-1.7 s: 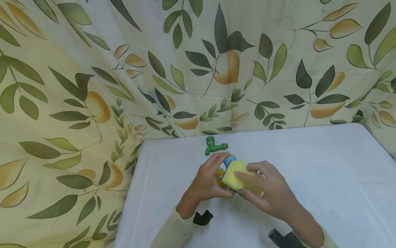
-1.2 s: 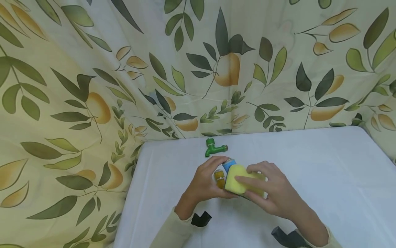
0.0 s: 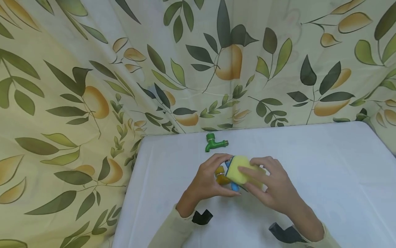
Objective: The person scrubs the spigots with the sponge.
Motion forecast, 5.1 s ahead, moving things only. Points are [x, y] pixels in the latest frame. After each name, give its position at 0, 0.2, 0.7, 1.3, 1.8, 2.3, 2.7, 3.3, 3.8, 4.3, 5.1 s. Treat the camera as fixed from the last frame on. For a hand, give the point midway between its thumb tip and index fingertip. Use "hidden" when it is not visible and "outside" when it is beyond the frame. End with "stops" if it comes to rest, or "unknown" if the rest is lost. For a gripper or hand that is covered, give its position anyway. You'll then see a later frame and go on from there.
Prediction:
yellow sponge: [243, 172] [240, 177] [244, 174] [256, 172] [261, 169] [253, 175] [245, 179] [246, 170] [244, 170] [242, 174] [247, 168]
blue spigot: [232, 176] [228, 167] [231, 176] [232, 174] [234, 175] [233, 175] [232, 174] [231, 175] [231, 175] [228, 170] [228, 175]
left hand: [244, 176] [243, 176] [242, 176] [238, 173] [238, 174] [239, 175] [242, 177] [242, 172] [245, 174] [239, 168] [241, 168]
right hand: [249, 175] [249, 175] [251, 176] [261, 171] [264, 172] unknown

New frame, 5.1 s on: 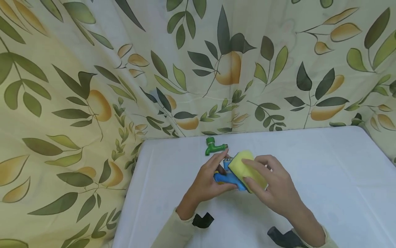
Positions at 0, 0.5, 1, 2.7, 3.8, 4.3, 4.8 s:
yellow sponge: [246, 169] [249, 166] [249, 169] [250, 163] [239, 180] [248, 170] [250, 162]
blue spigot: [228, 176] [229, 172] [229, 174] [236, 173] [231, 160] [231, 168] [236, 174]
left hand: [241, 169] [241, 168] [241, 168] [235, 169] [230, 167] [231, 167] [237, 172]
right hand: [250, 174] [251, 169] [253, 169] [250, 166] [246, 183] [254, 164] [252, 167]

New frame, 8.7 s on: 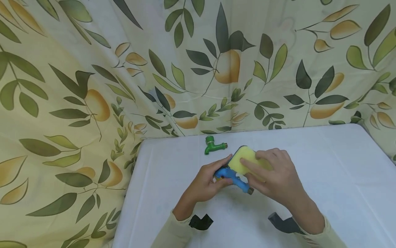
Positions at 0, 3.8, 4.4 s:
blue spigot: [233, 177] [232, 163] [235, 175]
left hand: [240, 168] [242, 174] [247, 185]

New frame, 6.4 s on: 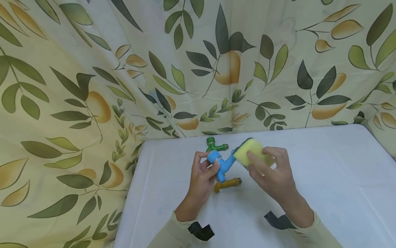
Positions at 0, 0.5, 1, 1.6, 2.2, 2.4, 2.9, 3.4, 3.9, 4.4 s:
yellow sponge: [253, 157] [263, 152] [265, 159] [264, 161] [265, 161] [264, 161] [266, 163] [260, 163] [242, 167] [238, 170]
green spigot: [214, 147] [214, 147] [214, 147] [214, 147] [214, 147] [215, 146] [211, 144] [219, 156] [226, 167] [227, 168]
left hand: [223, 159] [219, 150] [222, 151] [221, 154] [215, 145] [218, 145] [214, 143] [220, 156] [231, 168] [233, 169]

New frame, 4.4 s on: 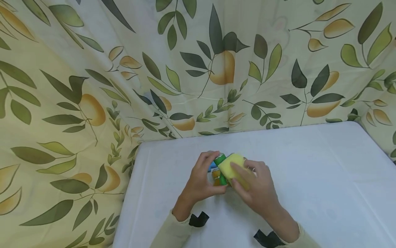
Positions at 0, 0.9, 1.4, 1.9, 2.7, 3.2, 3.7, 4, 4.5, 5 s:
yellow sponge: [235, 170] [233, 173] [242, 166] [238, 173] [238, 173] [234, 186] [239, 172] [238, 170] [244, 164] [238, 173]
green spigot: [222, 169] [222, 172] [228, 174] [226, 178] [226, 179] [223, 168] [223, 173] [222, 175] [226, 172] [222, 167]
left hand: [230, 169] [235, 172] [234, 172] [236, 174] [237, 177] [231, 171] [236, 169] [237, 168] [235, 168] [234, 165]
right hand: [242, 169] [242, 170] [247, 167] [245, 173] [244, 178] [239, 181] [244, 174] [242, 172] [247, 164] [246, 169]

